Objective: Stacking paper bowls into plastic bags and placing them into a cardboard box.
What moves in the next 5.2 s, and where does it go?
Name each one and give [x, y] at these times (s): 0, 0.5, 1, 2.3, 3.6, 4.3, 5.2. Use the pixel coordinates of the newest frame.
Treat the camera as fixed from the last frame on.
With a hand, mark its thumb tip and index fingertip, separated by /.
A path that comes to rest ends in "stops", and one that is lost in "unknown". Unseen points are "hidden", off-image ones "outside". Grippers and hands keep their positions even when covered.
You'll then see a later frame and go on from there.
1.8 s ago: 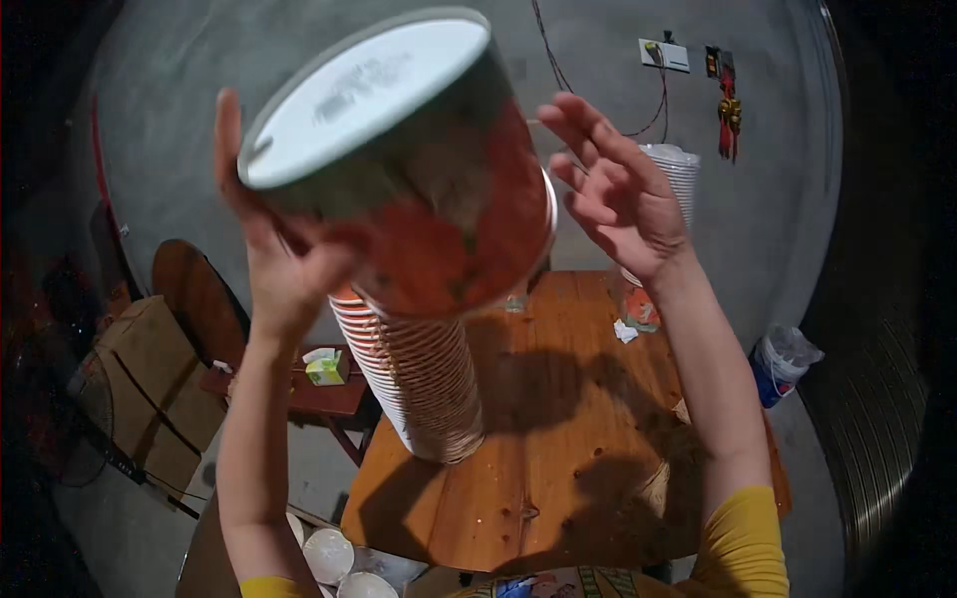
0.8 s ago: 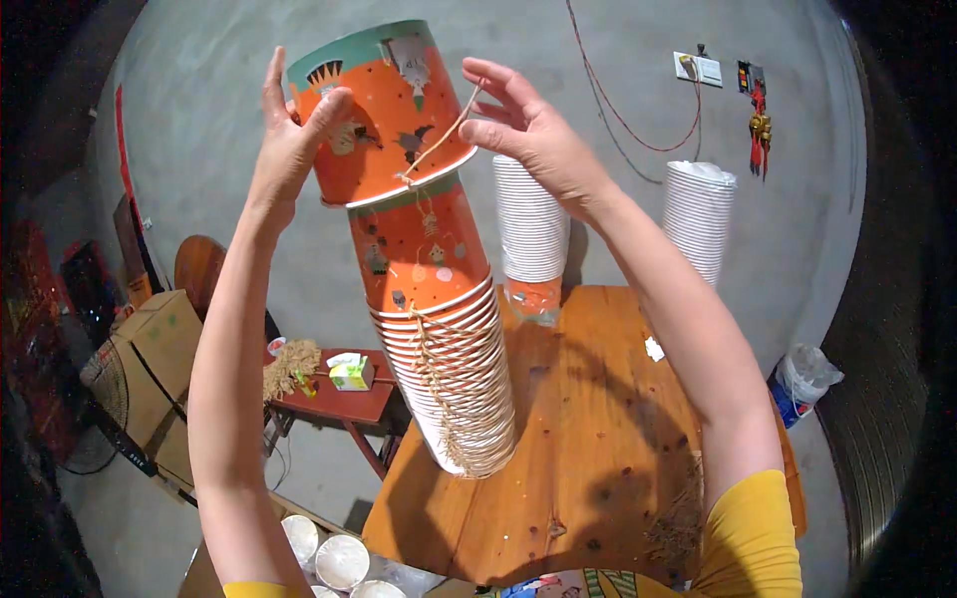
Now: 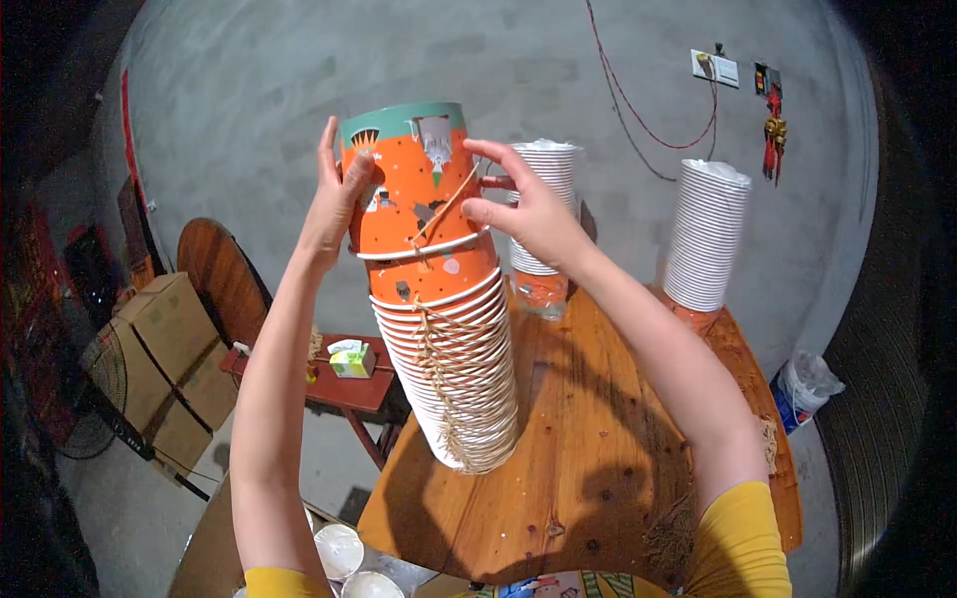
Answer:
orange patterned paper bowl: [411, 182] [419, 212] [421, 220] [437, 252] stops
clear plastic bag: hidden hidden hidden hidden [385, 333] [365, 168] [423, 218]
left hand: [366, 151]/[334, 131] [373, 185]/[340, 155] [370, 196]/[348, 160] [375, 557]/[344, 536] [292, 254]/[260, 245] [328, 182]/[342, 176] [362, 325]/[356, 285]
right hand: [467, 206]/[469, 144] [473, 245]/[476, 179] [474, 253]/[478, 186] [555, 464]/[544, 451] [311, 167]/[301, 177] [431, 145]/[423, 162] [514, 288]/[510, 256]

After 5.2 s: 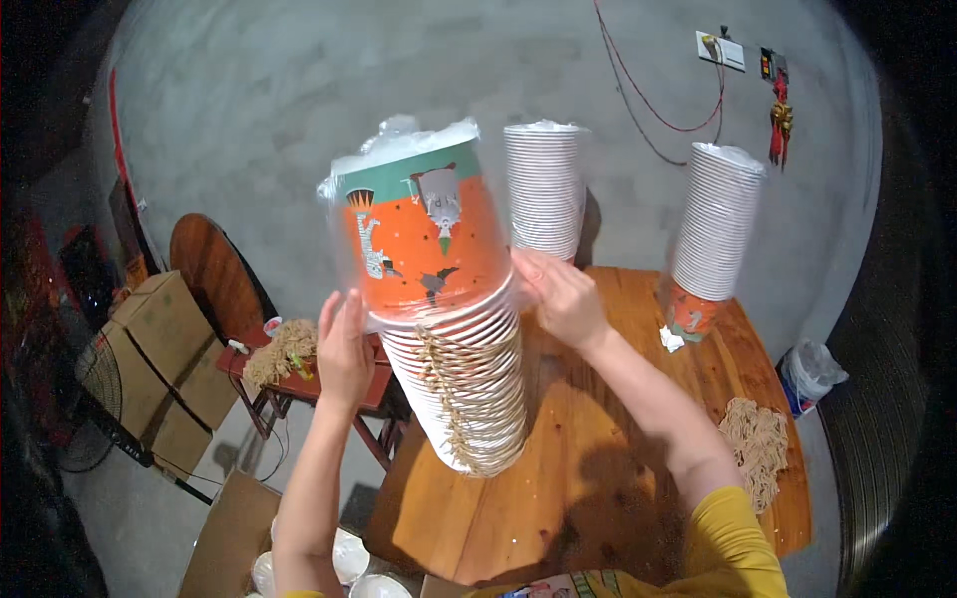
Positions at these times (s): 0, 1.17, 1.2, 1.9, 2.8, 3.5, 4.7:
orange patterned paper bowl: [423, 232] [423, 232] [423, 232] [410, 241] [534, 195] [649, 287] [707, 366]
stack of paper bowls with twine handles: [453, 366] [453, 366] [453, 366] [446, 353] [524, 326] [627, 385] [660, 432]
clear plastic bag: [419, 209] [434, 279] [439, 277] [434, 294] [517, 305] [613, 387] [624, 514]
left hand: [357, 327]/[348, 286] [354, 320]/[335, 289] [354, 313]/[338, 280] [454, 456]/[422, 412] [450, 363]/[458, 354] [576, 366]/[589, 380] outside
right hand: [521, 284]/[516, 249] [539, 289]/[541, 234] [528, 289]/[532, 231] [521, 441]/[530, 404] [555, 408]/[572, 389] [658, 392]/[619, 405] outside

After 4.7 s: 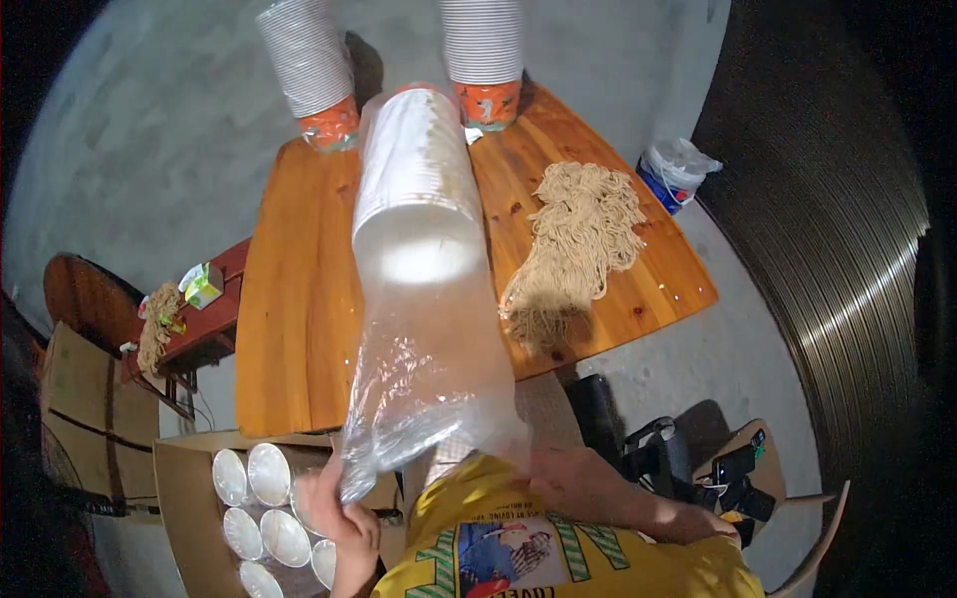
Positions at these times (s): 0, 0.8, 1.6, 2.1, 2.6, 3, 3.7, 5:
orange patterned paper bowl: [416, 90] [433, 101] [409, 116] [403, 105] [393, 105] [421, 84] [410, 76] [424, 82]
stack of paper bowls with twine handles: [417, 182] [440, 199] [429, 215] [427, 199] [414, 197] [438, 177] [433, 169] [424, 185]
clear plastic bag: [422, 284] [452, 273] [450, 288] [449, 296] [431, 264] [444, 229] [438, 194] [424, 208]
left hand: [346, 489]/[330, 455] [481, 478]/[491, 461] [499, 464]/[435, 394] [414, 495]/[422, 486] [364, 417]/[380, 393] [476, 293]/[480, 294] [455, 333]/[453, 330] [414, 98]/[423, 113]
right hand: [527, 476]/[515, 446] [521, 518]/[505, 493] [471, 462]/[459, 452] [546, 385]/[550, 356] [448, 434]/[446, 395] [472, 444]/[481, 439] [440, 300]/[430, 314] [419, 324]/[418, 315]

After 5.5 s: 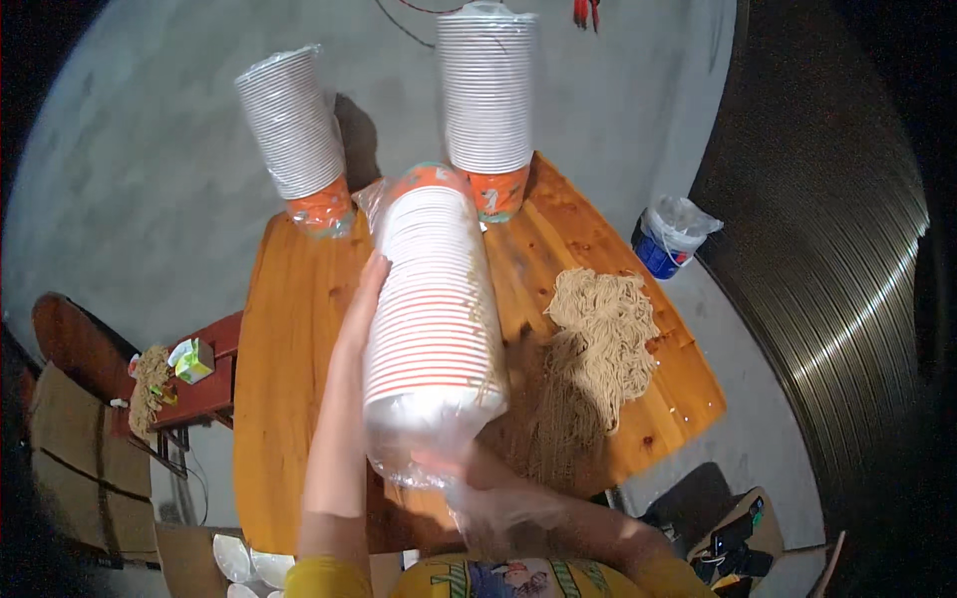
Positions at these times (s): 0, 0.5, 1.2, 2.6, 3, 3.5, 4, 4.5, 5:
orange patterned paper bowl: [428, 179] [419, 183] [426, 196] [417, 207] [398, 229] [395, 203] [405, 201] [422, 193] [425, 196]
stack of paper bowls with twine handles: [434, 306] [436, 313] [444, 314] [445, 320] [430, 351] [421, 324] [420, 311] [428, 317] [417, 326]
clear plastic bag: [434, 336] [438, 345] [449, 364] [451, 366] [436, 379] [424, 337] [420, 323] [429, 329] [417, 339]
left hand: [372, 257]/[388, 248] [420, 435]/[376, 390] [458, 447]/[486, 447] [472, 494]/[495, 497] [443, 501]/[430, 497] [419, 503]/[422, 476] [422, 463]/[421, 446] [404, 463]/[423, 445] [395, 494]/[408, 467]
right hand: [427, 482]/[415, 457] [419, 493]/[415, 449] [453, 567]/[458, 526] [491, 556]/[482, 571] [478, 515]/[459, 495] [396, 483]/[382, 480] [437, 423]/[435, 409] [485, 456]/[477, 454] [476, 421]/[463, 448]

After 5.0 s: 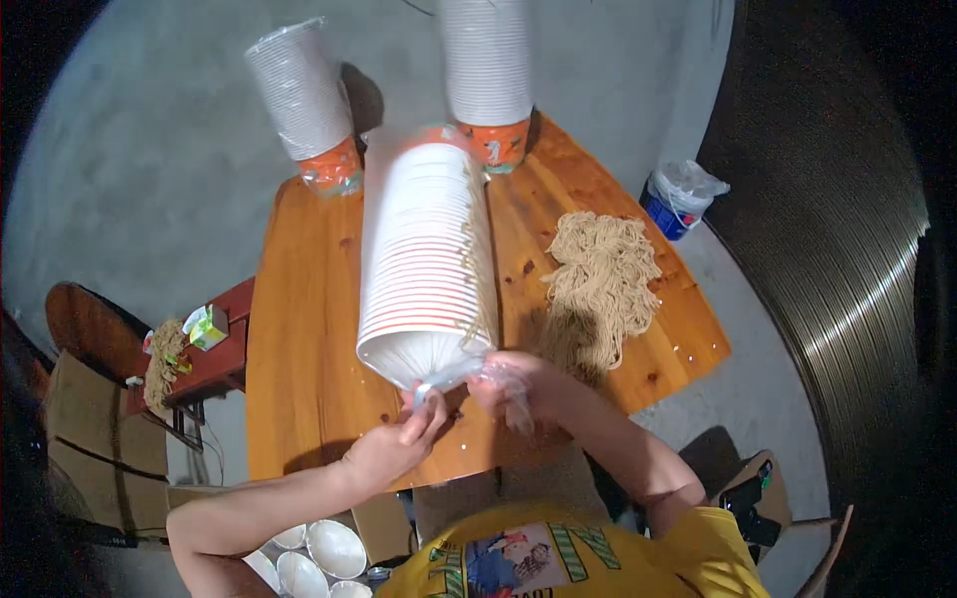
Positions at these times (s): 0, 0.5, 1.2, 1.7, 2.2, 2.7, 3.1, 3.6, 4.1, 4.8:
orange patterned paper bowl: [434, 138] [431, 141] [424, 142] [429, 142] [427, 146] [425, 147] [421, 148] [417, 152] [415, 158] [414, 164]
stack of paper bowls with twine handles: [428, 257] [434, 259] [433, 254] [443, 256] [437, 260] [434, 260] [430, 261] [425, 267] [422, 273] [417, 276]
clear plastic bag: [428, 269] [434, 271] [433, 267] [443, 269] [438, 271] [435, 273] [431, 274] [427, 281] [424, 289] [417, 298]
left hand: [404, 424]/[418, 395] [431, 410]/[428, 402] [388, 368]/[438, 389] [393, 378]/[465, 386] [375, 392]/[458, 374] [391, 407]/[458, 388] [410, 418]/[454, 394] [446, 420]/[438, 418] [444, 440]/[438, 442] [472, 471]/[468, 464]
right hand: [485, 351]/[471, 377] [482, 364]/[468, 387] [469, 405]/[474, 403] [470, 423]/[469, 408] [451, 408]/[460, 388] [452, 396]/[465, 385] [459, 388]/[460, 386] [457, 385]/[463, 387] [448, 415]/[453, 410] [435, 390]/[436, 391]

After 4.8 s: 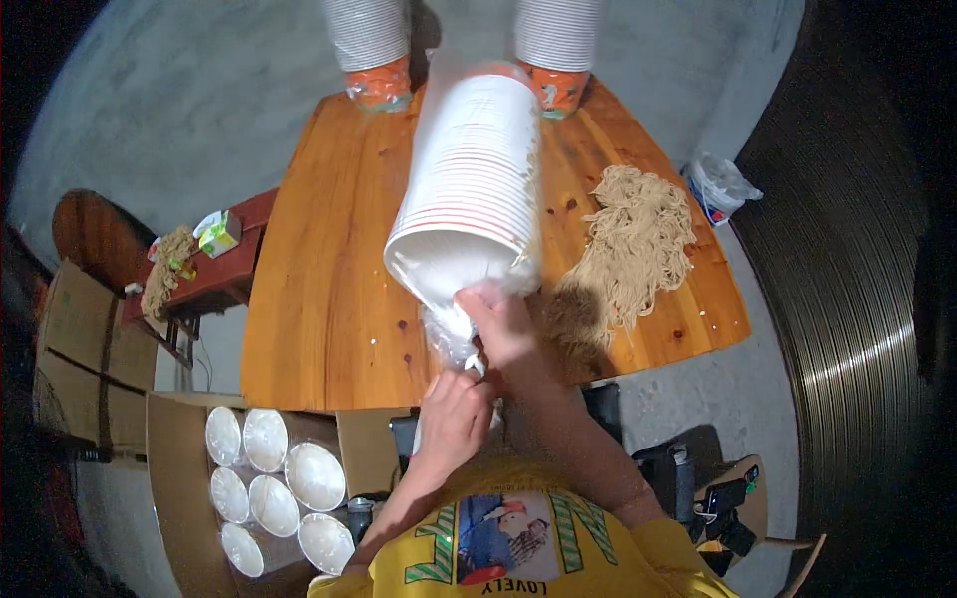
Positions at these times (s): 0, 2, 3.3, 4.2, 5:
stack of paper bowls with twine handles: [471, 179] [123, 493] [236, 579] [288, 556] [284, 536]
clear plastic bag: [467, 202] [114, 492] [230, 581] [285, 559] [284, 536]
right hand: [464, 302]/[463, 305] [192, 441]/[203, 512] [318, 407]/[307, 439] [354, 408]/[349, 429] [366, 408]/[353, 413]

